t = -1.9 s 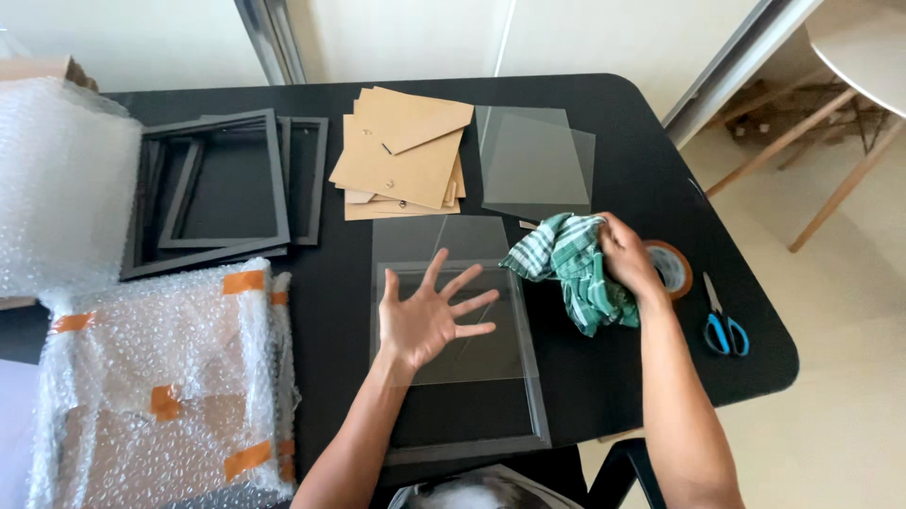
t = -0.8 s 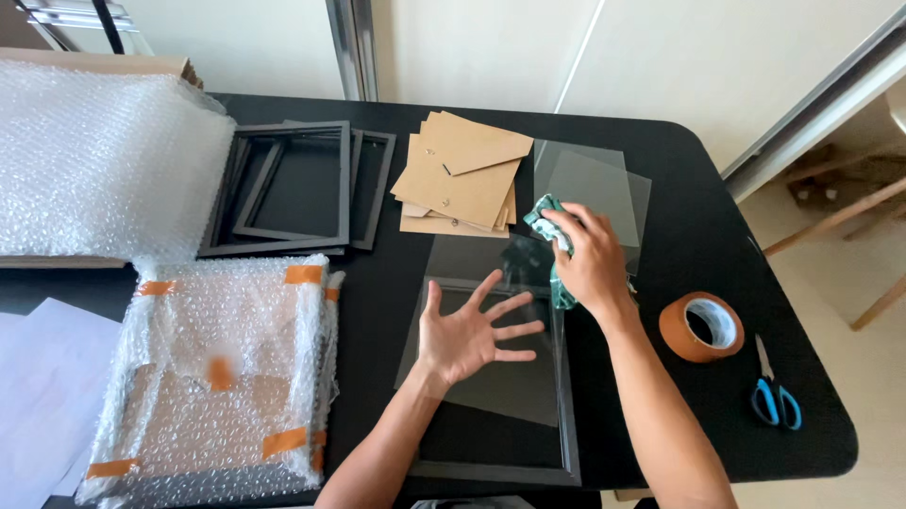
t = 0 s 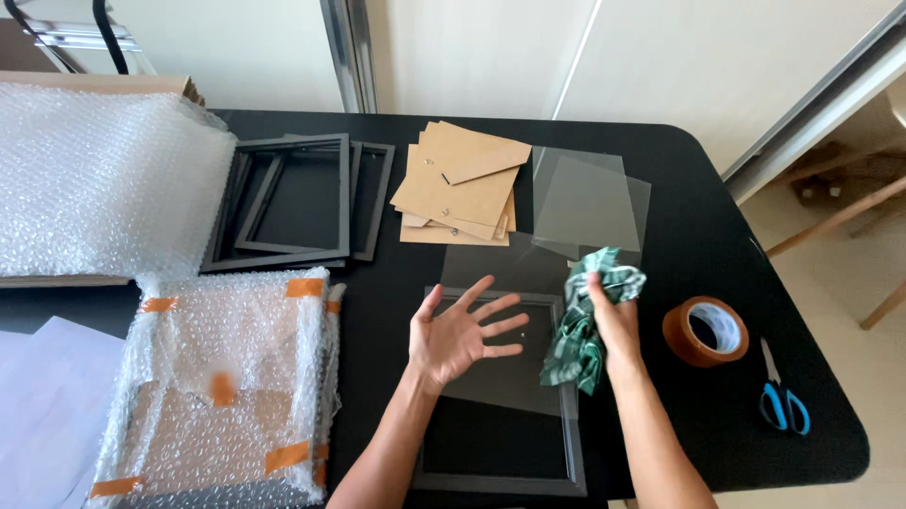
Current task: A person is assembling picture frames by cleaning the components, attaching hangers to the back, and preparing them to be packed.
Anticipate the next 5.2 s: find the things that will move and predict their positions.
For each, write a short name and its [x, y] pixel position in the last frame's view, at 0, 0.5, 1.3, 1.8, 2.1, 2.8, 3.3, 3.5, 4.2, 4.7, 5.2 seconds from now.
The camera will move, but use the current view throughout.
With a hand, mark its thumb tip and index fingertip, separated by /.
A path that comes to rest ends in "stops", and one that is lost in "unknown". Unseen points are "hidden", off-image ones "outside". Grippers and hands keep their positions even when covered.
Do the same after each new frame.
green plaid cloth: [586, 318] [516, 304] [526, 248] [527, 272] [496, 301] [517, 312] [554, 270] [591, 252] [525, 254] [517, 259] [503, 303]
clear glass pane: [504, 320] [510, 328] [507, 328] [508, 323] [496, 303] [486, 321] [491, 322] [493, 314] [505, 321] [497, 321] [495, 322]
left hand: [436, 287]/[491, 276] [441, 297]/[476, 280] [454, 307]/[478, 270] [455, 304]/[480, 275] [438, 301]/[465, 281] [434, 299]/[456, 265] [443, 303]/[465, 267] [437, 298]/[463, 263] [453, 300]/[477, 274] [447, 303]/[470, 273] [429, 285]/[470, 270]
right hand: [583, 269]/[601, 271] [495, 309]/[466, 283] [504, 231]/[490, 207] [520, 260]/[495, 233] [490, 320]/[456, 284] [485, 299]/[469, 273] [547, 253]/[544, 225] [587, 235]/[587, 202] [508, 235]/[497, 207] [498, 242]/[488, 210] [492, 293]/[466, 261]

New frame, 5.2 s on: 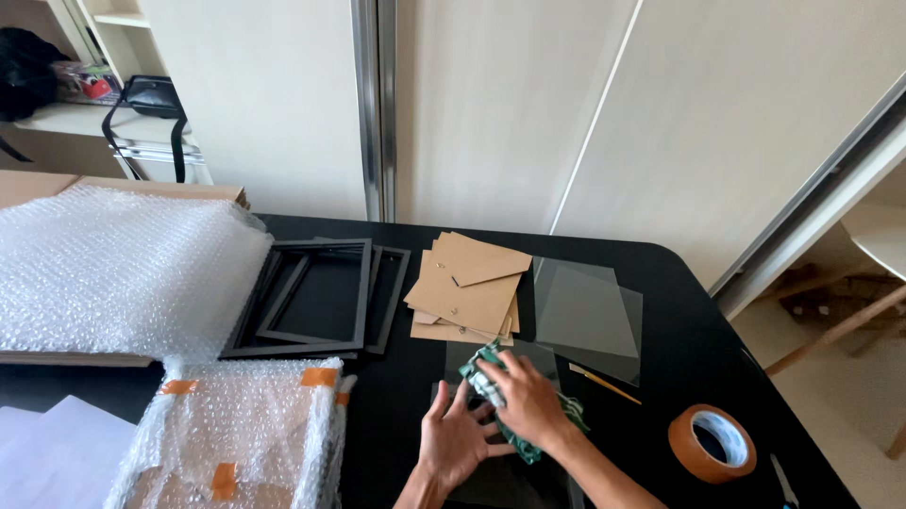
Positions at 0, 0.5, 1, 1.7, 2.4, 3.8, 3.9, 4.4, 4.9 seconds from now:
green plaid cloth: [512, 403] [527, 469] [585, 429] [565, 352] [545, 386] [523, 441] [530, 446] [577, 405] [562, 370]
clear glass pane: [505, 421] [492, 407] [486, 405] [508, 420] [515, 417] [492, 406] [492, 403] [508, 410] [508, 418]
left hand: [444, 381]/[481, 368] [427, 378]/[460, 358] [425, 375]/[455, 356] [446, 384]/[482, 370] [454, 382]/[492, 373] [428, 377]/[465, 368] [426, 374]/[464, 366] [444, 381]/[482, 368] [441, 382]/[480, 371]
right hand: [501, 393]/[478, 360] outside/[468, 483] [577, 428]/[553, 375] [556, 342]/[545, 306] [542, 383]/[516, 342] [472, 457]/[466, 440] [492, 468]/[486, 446] [572, 422]/[534, 390] [540, 372]/[510, 346]

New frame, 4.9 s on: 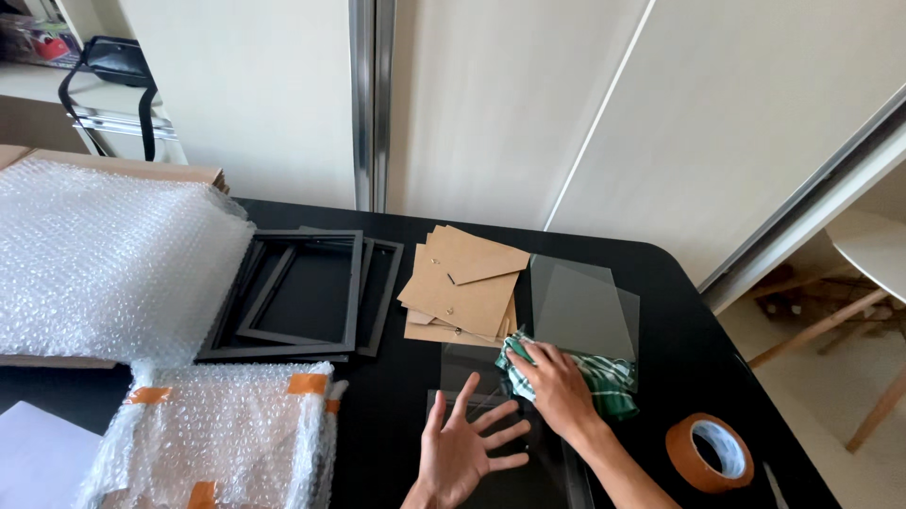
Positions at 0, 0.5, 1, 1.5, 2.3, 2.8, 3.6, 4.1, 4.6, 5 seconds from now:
green plaid cloth: [566, 378] [518, 429] [510, 382] [490, 392] [647, 472] [666, 467] [666, 467] [666, 467] [652, 464] [674, 456]
left hand: [440, 389]/[480, 376] [437, 390]/[473, 370] [450, 395]/[482, 384] [424, 396]/[500, 388] [439, 393]/[470, 370] [466, 404]/[487, 375] [422, 387]/[496, 373] [453, 400]/[500, 387] [420, 388]/[480, 374] [407, 384]/[472, 370]
right hand: [539, 376]/[510, 349] [522, 435]/[480, 385] [496, 380]/[472, 339] [460, 396]/[435, 371] [636, 435]/[630, 402] [585, 439]/[564, 414] [549, 495]/[530, 452] [573, 485]/[544, 467] [612, 482]/[628, 428] [668, 467]/[655, 415]

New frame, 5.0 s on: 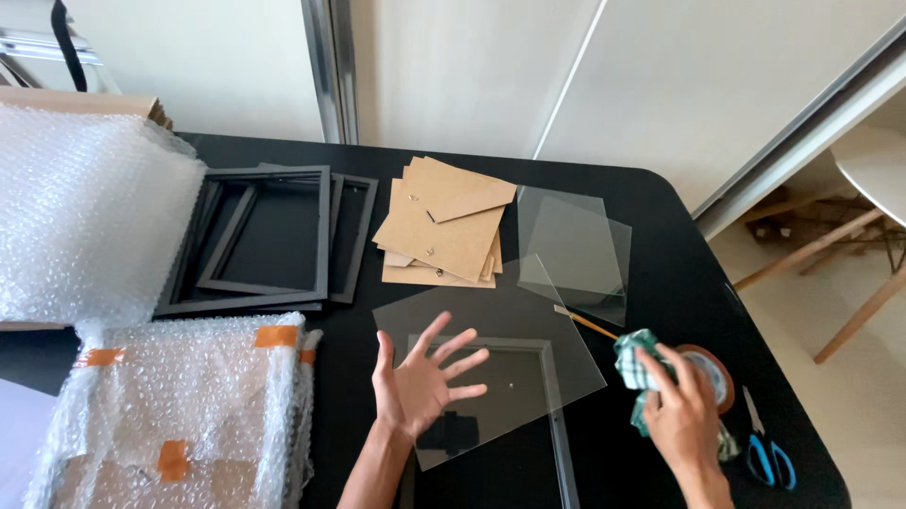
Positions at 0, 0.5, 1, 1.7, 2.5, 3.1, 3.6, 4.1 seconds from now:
green plaid cloth: [657, 389] [481, 387] [599, 288] [528, 341] [487, 349] [453, 369] [459, 335] [469, 370]
clear glass pane: [484, 356] [497, 377] [500, 376] [494, 382] [495, 376] [511, 380] [505, 394] [515, 385]
left hand: [379, 334]/[450, 314] [395, 338]/[460, 319] [393, 337]/[457, 318] [397, 335]/[448, 314] [394, 337]/[447, 317] [389, 340]/[460, 323] [416, 338]/[480, 336] [404, 341]/[471, 332]
right hand: [650, 397]/[640, 350] [470, 405]/[431, 393] [606, 284]/[588, 246] [489, 369]/[480, 329] [472, 364]/[482, 319] [425, 386]/[412, 359] [436, 326]/[420, 287] [438, 379]/[428, 333]

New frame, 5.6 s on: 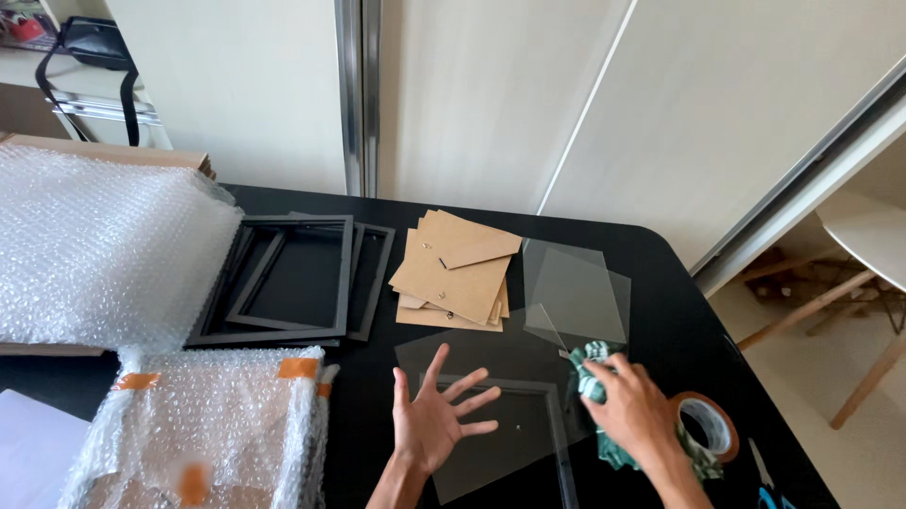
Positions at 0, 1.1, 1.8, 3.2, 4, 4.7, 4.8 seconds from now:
green plaid cloth: [616, 407] [593, 346] [539, 365] [623, 417] [649, 464] stops
clear glass pane: [495, 399] [509, 411] [496, 415] [489, 392] [496, 403] [502, 479] [502, 480]
left hand: [393, 367]/[447, 345] [407, 372]/[460, 353] [413, 374]/[464, 357] [383, 370]/[438, 343] [408, 413]/[445, 361] outside outside
right hand: [584, 399]/[586, 362] [586, 330]/[594, 292] [514, 356]/[512, 316] [616, 412]/[617, 365] [564, 438]/[555, 425] [578, 478]/[564, 465] [575, 481]/[561, 469]

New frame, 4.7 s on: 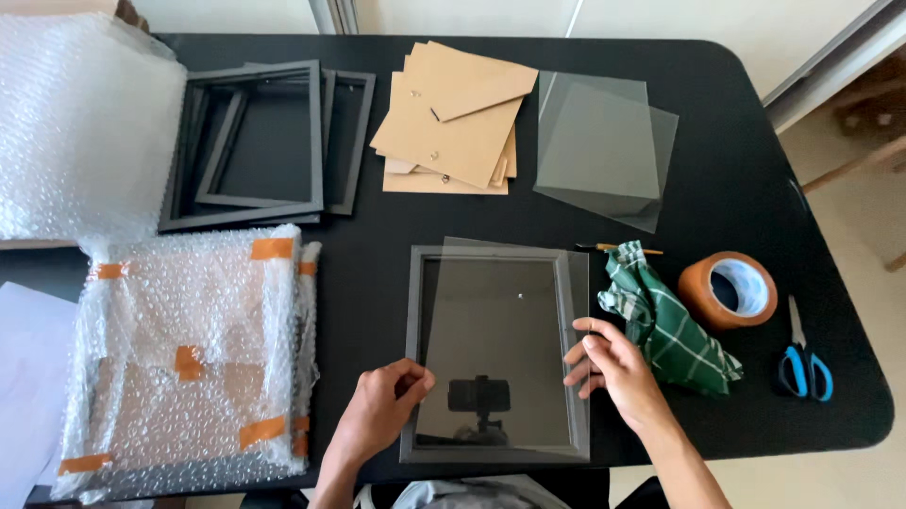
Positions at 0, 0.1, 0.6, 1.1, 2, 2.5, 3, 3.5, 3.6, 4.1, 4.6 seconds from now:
clear glass pane: [503, 344] [502, 345] [492, 349] [488, 315] [484, 309] [485, 316] [485, 312] stops
left hand: [428, 380]/[432, 388] [432, 385]/[432, 395] [425, 396]/[412, 401] [424, 351]/[414, 360] [421, 340]/[400, 303] [417, 330]/[402, 307] [414, 302]/[395, 296] [414, 299]/[399, 294] [414, 299]/[397, 291] [421, 299]/[396, 277] [419, 295]/[401, 275]
right hand: [586, 341]/[573, 327] [583, 343]/[569, 331] [570, 337]/[557, 329] [564, 299]/[551, 294] [556, 295]/[545, 285] [545, 294]/[548, 286] [554, 287]/[551, 287] [546, 293]/[551, 276] [546, 292]/[551, 276] [530, 300]/[541, 281] [548, 288]/[538, 279]

